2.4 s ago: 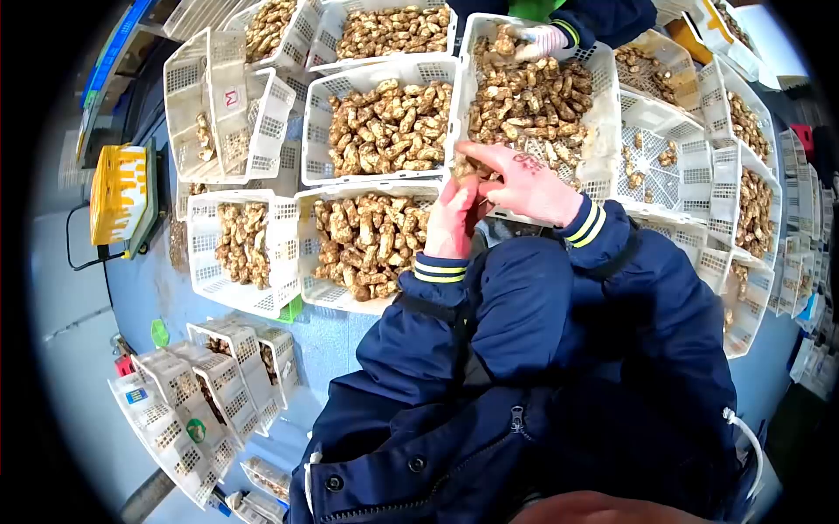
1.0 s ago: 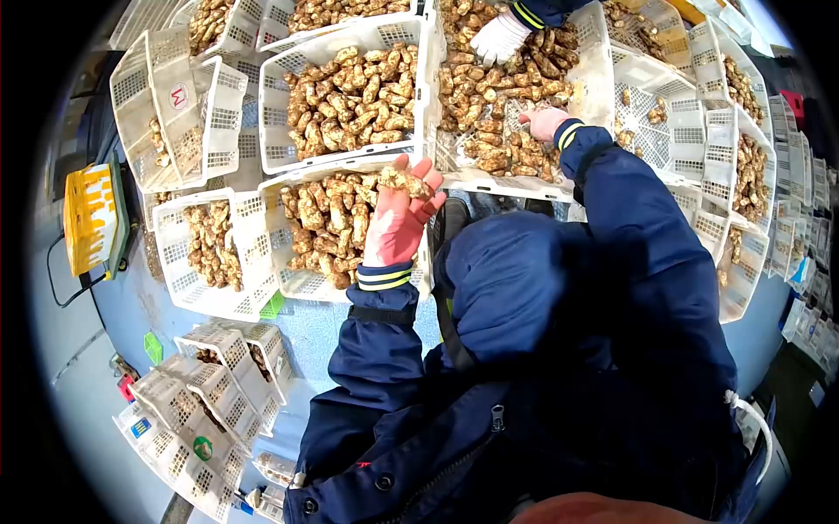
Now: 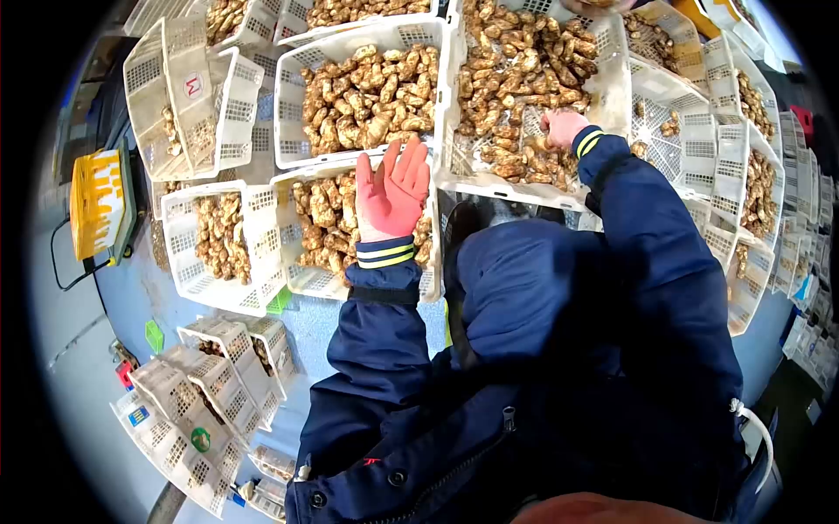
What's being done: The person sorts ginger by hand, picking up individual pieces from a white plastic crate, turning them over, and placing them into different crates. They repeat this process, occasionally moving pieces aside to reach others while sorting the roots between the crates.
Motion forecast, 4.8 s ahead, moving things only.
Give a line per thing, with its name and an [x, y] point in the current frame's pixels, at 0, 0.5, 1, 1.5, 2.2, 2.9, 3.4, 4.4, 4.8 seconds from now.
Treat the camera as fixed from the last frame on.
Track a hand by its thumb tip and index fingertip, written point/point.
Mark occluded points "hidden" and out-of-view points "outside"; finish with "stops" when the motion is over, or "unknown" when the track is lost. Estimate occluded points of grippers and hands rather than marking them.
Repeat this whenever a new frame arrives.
small tan ginger piece: hidden [457, 161] [445, 178] [432, 198] [415, 207] [413, 106] [353, 10] hidden hidden
short brown ginger piece: hidden hidden hidden hidden hidden hidden [517, 87] [670, 158] hidden
white plastic crate of ginger: [531, 94] [531, 94] [531, 94] [531, 94] [531, 94] [531, 94] [531, 94] [544, 103] [554, 108]
left hand: [364, 158]/[401, 141] [442, 149]/[454, 130] [425, 164]/[440, 153] [436, 192]/[440, 179] [401, 185]/[409, 183] [429, 104]/[425, 101] [372, 27]/[372, 16] [462, 152]/[453, 142] [468, 155]/[455, 144]
right hand: [546, 135]/[547, 125] [484, 146]/[463, 125] [497, 126]/[479, 112] [506, 125]/[490, 118] [501, 135]/[488, 124] [551, 80]/[546, 70] [528, 94]/[526, 88] [666, 168]/[657, 163] [636, 142]/[635, 128]

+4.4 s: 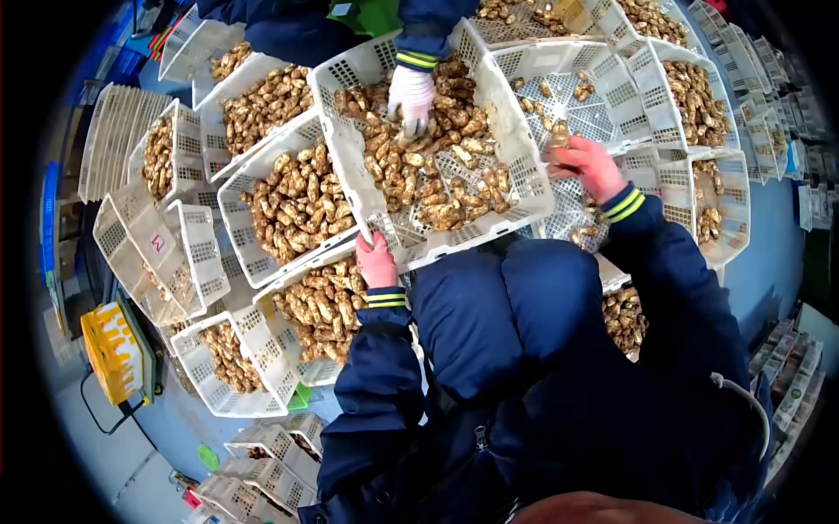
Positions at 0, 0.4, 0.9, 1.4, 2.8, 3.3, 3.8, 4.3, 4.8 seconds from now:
long thick ginger piece: hidden hidden hidden [423, 168] [370, 188] [363, 195] [396, 182] [386, 194] [398, 186]
left hand: [378, 228]/[369, 221] [382, 230]/[369, 223] [381, 233]/[367, 225] [380, 213]/[356, 202] [350, 201]/[396, 187] [350, 206]/[379, 191] [378, 202]/[405, 184] [392, 203]/[379, 192] [368, 191]/[410, 184]
right hand: [556, 152]/[547, 150] [517, 142]/[514, 127] [441, 151]/[447, 150] [429, 132]/[425, 150] [367, 190]/[341, 154] [379, 172]/[355, 137] [396, 185]/[366, 158] [417, 180]/[428, 158] [405, 179]/[375, 144]

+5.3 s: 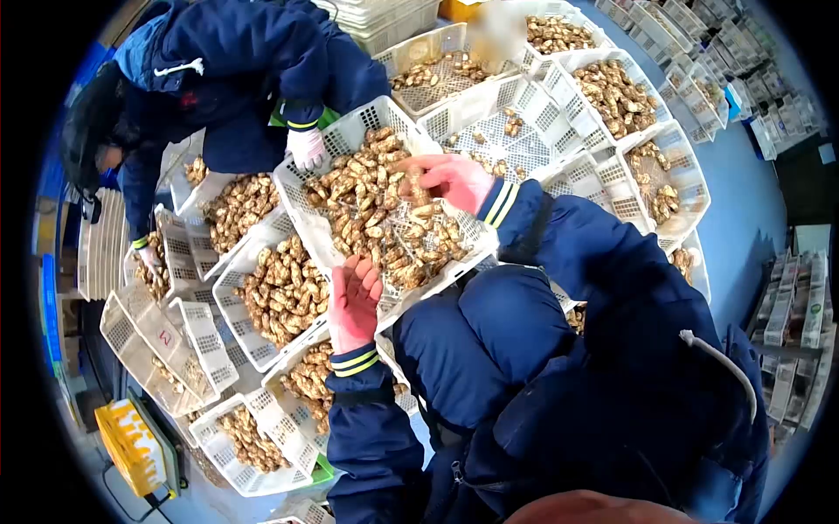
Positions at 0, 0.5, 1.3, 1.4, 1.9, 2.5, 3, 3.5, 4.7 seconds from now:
pale ginger piece: hidden hidden [388, 211] [379, 217] [369, 229] [349, 291] [343, 292] [338, 295] [332, 291]
left hand: [333, 269]/[355, 255] [338, 270]/[358, 257] [332, 294]/[348, 283] [331, 293]/[347, 282] [337, 286]/[354, 274] [330, 291]/[340, 273] [346, 289]/[333, 279] [352, 291]/[327, 281] [349, 296]/[311, 285]
right hand: [425, 178]/[400, 169] [468, 106]/[456, 111] [396, 213]/[383, 199] [383, 212]/[370, 201] [369, 225]/[353, 219] [360, 261]/[345, 252] [354, 269]/[341, 262] [352, 285]/[337, 278] [332, 277]/[325, 271]

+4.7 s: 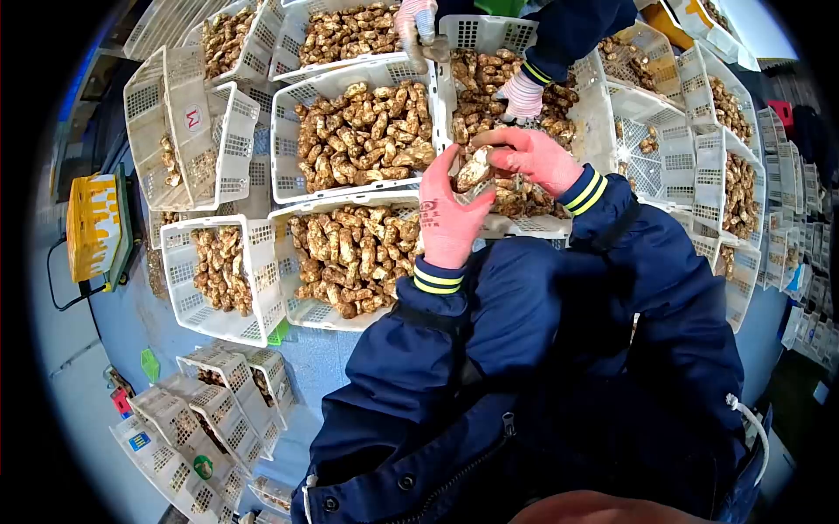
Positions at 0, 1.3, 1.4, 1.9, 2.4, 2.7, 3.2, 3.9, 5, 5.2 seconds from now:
slender pale ginger piece: hidden [477, 189] [477, 191] [469, 166] [419, 196] [429, 200] [429, 197] [432, 198] [402, 197] [335, 121]
left hand: [488, 186]/[454, 146] [392, 199]/[404, 185] [393, 199]/[405, 185] [436, 189]/[447, 176] [411, 193]/[424, 163] [423, 192]/[433, 170] [402, 191]/[416, 170] [416, 196]/[417, 167] [371, 185]/[389, 176] [331, 164]/[351, 158]
right hand: [493, 155]/[478, 143] [490, 177]/[480, 172] [485, 176]/[485, 175] [494, 167]/[489, 163] [508, 188]/[498, 166] [504, 185]/[494, 164] [489, 184]/[479, 169] [492, 172]/[479, 158] [523, 151]/[519, 143] [505, 176]/[500, 169]

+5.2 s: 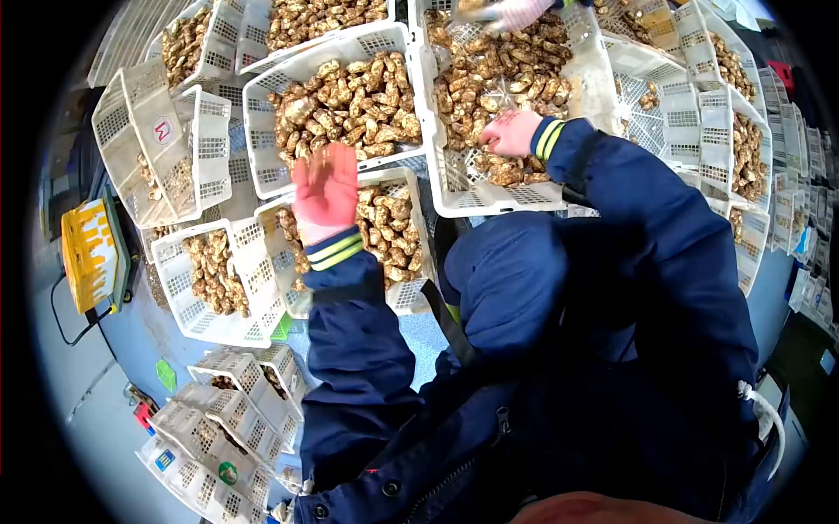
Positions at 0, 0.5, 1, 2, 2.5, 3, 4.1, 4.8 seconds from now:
bulbous mottled ginger piece: hidden [490, 146] [447, 149] [470, 128] [465, 134] [671, 138] [707, 219] [748, 201]
left hand: [300, 158]/[322, 146] [414, 159]/[420, 144] [454, 164]/[463, 155] [485, 158]/[468, 126] [437, 154]/[489, 164] [408, 166]/[434, 151] [429, 176]/[451, 164] [411, 175]/[433, 162]
right hand: [496, 145]/[490, 136] [490, 135]/[489, 123] [502, 116]/[477, 99] [480, 144]/[457, 118] [505, 144]/[459, 91] [688, 160]/[681, 107] [712, 227]/[714, 198] [749, 192]/[742, 178]

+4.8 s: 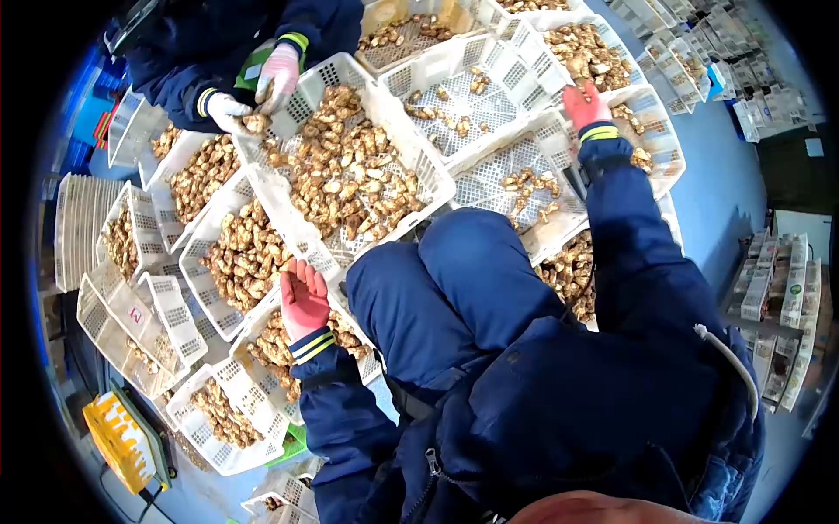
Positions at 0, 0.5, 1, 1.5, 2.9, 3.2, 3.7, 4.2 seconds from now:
left hand: [281, 275]/[292, 258] [284, 276]/[294, 262] [288, 262]/[300, 248] [287, 260]/[298, 246] [287, 244]/[287, 231] [294, 242]/[284, 232] [294, 247]/[286, 235] [291, 251]/[296, 236]
right hand: [576, 82]/[563, 77] [355, 184]/[352, 181] [328, 186]/[329, 186] [338, 210]/[339, 199] [276, 231]/[259, 208] [277, 238]/[259, 220] [279, 237]/[265, 228] [270, 223]/[267, 219]

